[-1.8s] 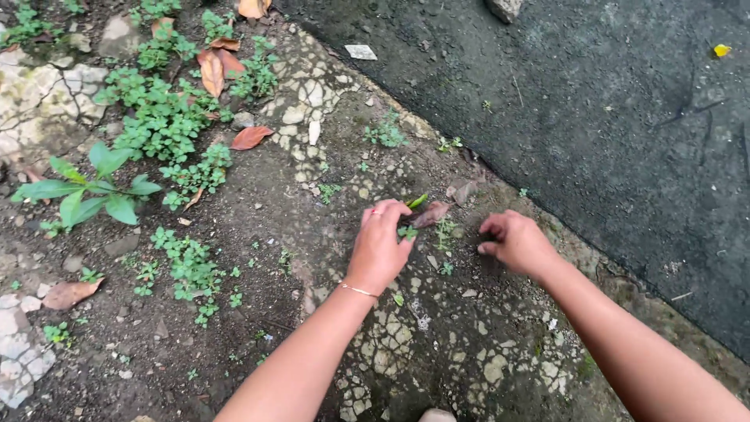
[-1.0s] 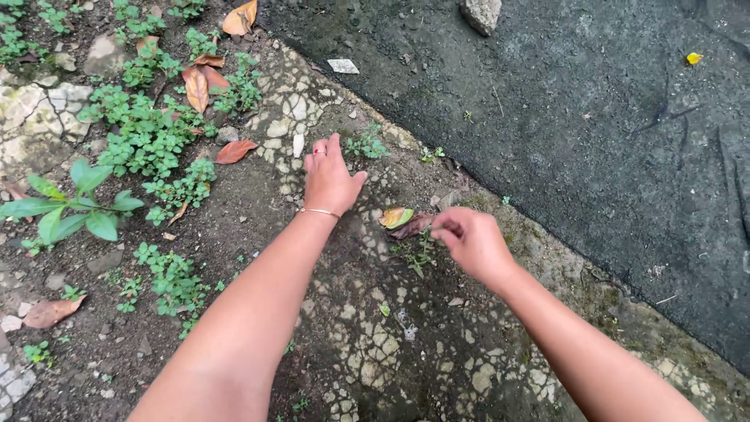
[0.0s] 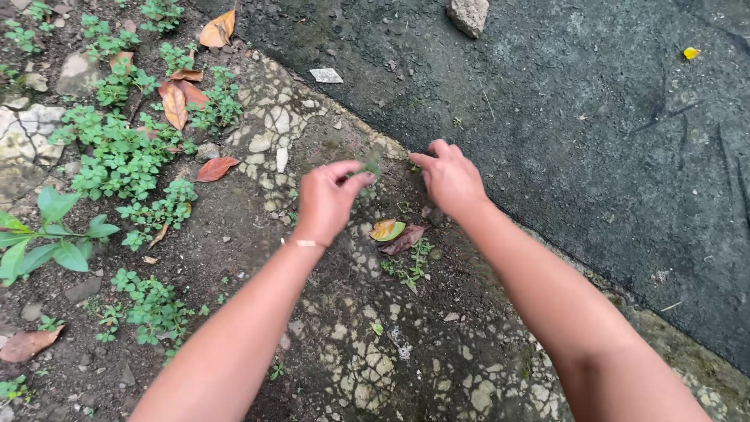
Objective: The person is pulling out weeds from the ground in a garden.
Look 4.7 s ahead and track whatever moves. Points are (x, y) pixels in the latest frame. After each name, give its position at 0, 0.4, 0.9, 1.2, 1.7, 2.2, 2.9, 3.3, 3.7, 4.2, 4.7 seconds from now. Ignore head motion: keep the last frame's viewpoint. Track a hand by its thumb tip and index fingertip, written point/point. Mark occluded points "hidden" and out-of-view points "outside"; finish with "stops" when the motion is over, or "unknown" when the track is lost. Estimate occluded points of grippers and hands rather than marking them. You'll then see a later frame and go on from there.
small green weed: (370, 168) (417, 291) (417, 291) (417, 291) hidden hidden hidden hidden hidden hidden hidden
tiny weed sprig: (414, 166) (420, 221) hidden hidden hidden hidden hidden hidden hidden hidden hidden
leafy weed clump: (152, 308) (152, 308) (152, 308) (152, 308) (32, 340) (156, 369) (157, 363) (114, 349) (164, 349) (87, 342) (360, 260)
left hand: (370, 177)/(369, 170) (372, 263)/(378, 239) (127, 311)/(67, 283) (190, 329)/(100, 289) (64, 327)/(93, 332) (155, 389)/(136, 365) (161, 384)/(140, 358) (118, 372)/(111, 359) (151, 374)/(139, 359) (108, 359)/(106, 346) (366, 300)/(351, 273)
right hand: (427, 172)/(415, 155) (429, 197)/(421, 194) (434, 145)/(430, 143) (391, 229)/(387, 209) (244, 303)/(239, 290) (166, 329)/(168, 325) outside (242, 358)/(238, 367) (269, 353)/(249, 362) (252, 298)/(241, 297) (387, 247)/(385, 239)

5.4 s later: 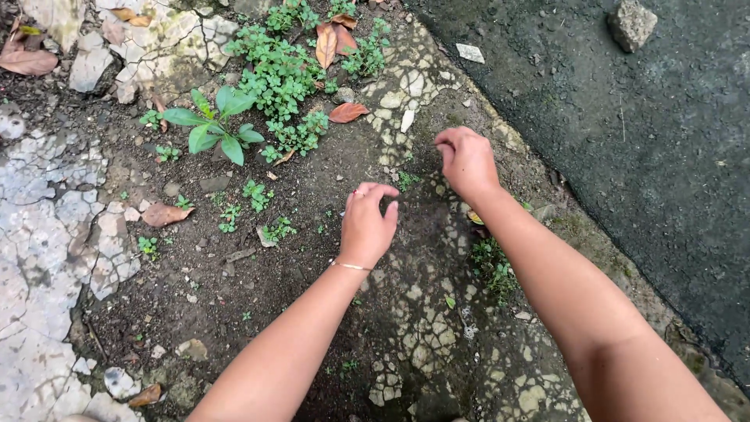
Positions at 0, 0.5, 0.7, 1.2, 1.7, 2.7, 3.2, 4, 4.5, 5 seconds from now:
broad-leaved weed: (217, 124) (217, 124) (217, 124) (217, 124) (217, 124) (364, 145) (554, 262) stops
left hand: (396, 206)/(394, 196) (416, 181)/(414, 176) (416, 181)/(414, 180) (477, 271)/(477, 254) (188, 240)/(203, 229) (254, 238)/(261, 231) (255, 193)/(258, 194) (213, 153)/(216, 147) (398, 200)/(407, 195) (218, 102)/(220, 107)
right hand: (443, 148)/(436, 145) (426, 145)/(429, 142) (471, 156)/(474, 155) (525, 250)/(516, 241) (283, 257)/(254, 221) (315, 168)/(304, 164) (434, 202)/(457, 180) (399, 165)/(399, 161) (445, 203)/(422, 191) (503, 219)/(529, 221)

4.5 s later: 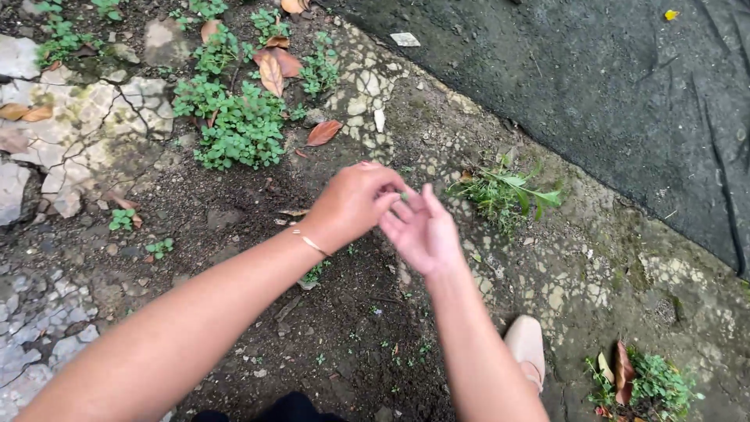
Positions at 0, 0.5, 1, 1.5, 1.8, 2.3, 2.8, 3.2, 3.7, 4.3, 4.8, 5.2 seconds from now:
large bushy weed clump: (243, 127) (243, 127) (203, 114) (180, 187) (252, 130) (233, 144) (173, 187) (235, 273) (290, 309) (442, 247) (517, 206) (517, 206)
brown dry leaf: (149, 316) (149, 316) (149, 316) (149, 316) (149, 316) (149, 316) (149, 316) (149, 316) (184, 298) (147, 231) (409, 173) (414, 196)
left hand: (392, 198)/(396, 191) (157, 175)/(158, 179) (70, 252)/(71, 225) (110, 243)/(93, 205) (133, 266)/(106, 210) (97, 218)/(92, 214) (120, 250)/(104, 235) (140, 248)/(140, 244) (167, 325)/(160, 303) (109, 277)/(97, 267) (454, 211)/(450, 193) (301, 182)/(299, 164)
right hand: (427, 184)/(398, 182) (472, 178)/(491, 171) (203, 172)/(163, 146) (226, 191)/(211, 183) (249, 123)/(262, 112) (243, 132)/(242, 132) (191, 167)/(191, 162) (241, 286)/(264, 246) (284, 268)/(287, 261) (425, 218)/(439, 220) (481, 170)/(471, 162) (385, 153)/(369, 137)

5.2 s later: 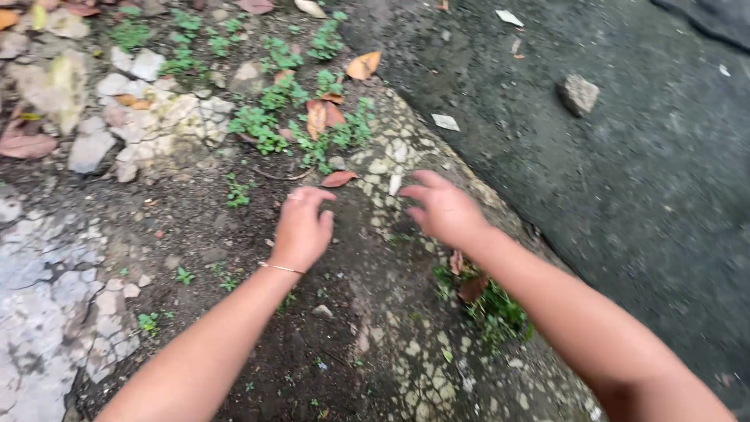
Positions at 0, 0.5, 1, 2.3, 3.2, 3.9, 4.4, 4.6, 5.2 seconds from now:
red fallen leaf: (339, 179) (343, 124) (323, 127) (514, 332) stops
feathery green weed: (355, 125) (355, 125) (320, 161) (480, 333) hidden hidden hidden hidden hidden
left hand: (332, 217)/(334, 202) (269, 165)/(232, 111) (246, 137)/(252, 129) (347, 259)/(355, 242) (215, 226)/(211, 213) (252, 214)/(252, 212) (220, 211)/(219, 204) (224, 208)/(217, 205) (464, 310)/(461, 298)
right hand: (415, 213)/(405, 194) (346, 129)/(350, 124) (332, 126)/(336, 129) (489, 293)/(473, 269) (300, 191)/(294, 190) (350, 207)/(344, 205) (414, 208)/(409, 205) (438, 209)/(433, 205) (506, 293)/(490, 268)

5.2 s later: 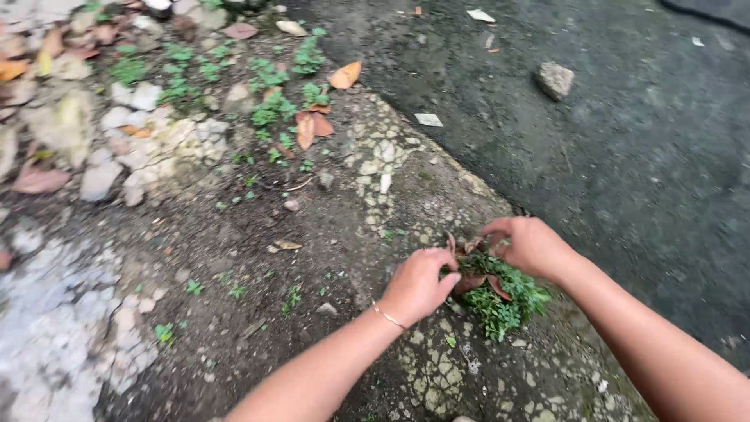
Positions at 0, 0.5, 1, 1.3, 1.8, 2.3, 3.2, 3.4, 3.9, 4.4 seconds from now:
small weed seedling: (165, 334) (165, 334) (165, 334) (165, 334) (165, 334) (196, 340) (174, 296) (259, 284) (350, 355) hidden
left hand: (452, 276)/(449, 265) (370, 253)/(370, 246) (302, 235)/(302, 226) (221, 281)/(221, 266) (121, 372)/(142, 354) (185, 367)/(203, 352) (167, 306)/(171, 297) (197, 299)/(203, 282) (170, 289)/(180, 282) (167, 294)/(174, 287)
right hand: (496, 258)/(480, 237) (487, 354)/(470, 344) (352, 353)/(330, 343) (324, 344)/(314, 346) (272, 297)/(275, 293) (265, 289)/(262, 285) (231, 266)/(228, 262) (259, 270)/(255, 266) (351, 371)/(349, 352) (434, 300)/(435, 294)

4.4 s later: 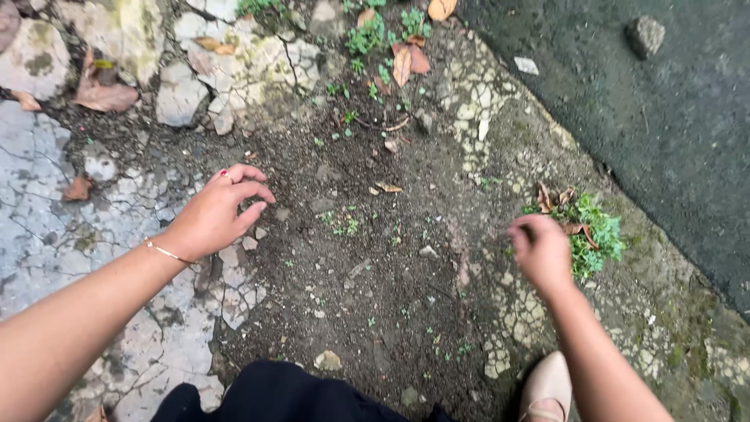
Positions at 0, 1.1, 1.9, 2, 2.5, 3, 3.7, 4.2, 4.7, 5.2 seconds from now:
orange oval leaf: (442, 7) (442, 7) (442, 7) (442, 7) (442, 7) (442, 7) (442, 7) (442, 7) (442, 7) (440, 35)
orange-brown dry leaves: (408, 61) (408, 61) (408, 61) (408, 61) (408, 61) (408, 61) (408, 61) (408, 61) (407, 69) (441, 32)
green weed sprig: outside outside outside outside outside outside (366, 21) outside (369, 35) (381, 21)
bushy green weed: outside outside outside outside outside outside (395, 2) (414, 9) (404, 50) (438, 15)
dense green weed tuft: (367, 38) (367, 38) (367, 38) (367, 38) (367, 38) (363, 54) hidden hidden hidden hidden
left hand: (262, 210)/(266, 203) (214, 164)/(220, 159) (254, 79)/(258, 73) (253, 49)/(259, 43) (265, 34)/(269, 22) (347, 1)/outside (356, 31)/(356, 20) outside (368, 48)/(370, 40) (387, 37)/(387, 18)
right hand: (510, 235)/(511, 230) (376, 114)/(375, 98) (432, 28)/(426, 23) (462, 14)/(456, 8) (394, 72)/(373, 63) (371, 53)/(359, 52) (398, 14)/(404, 18) (401, 56)/(396, 46) (423, 64)/(404, 61) (447, 30)/(435, 17)

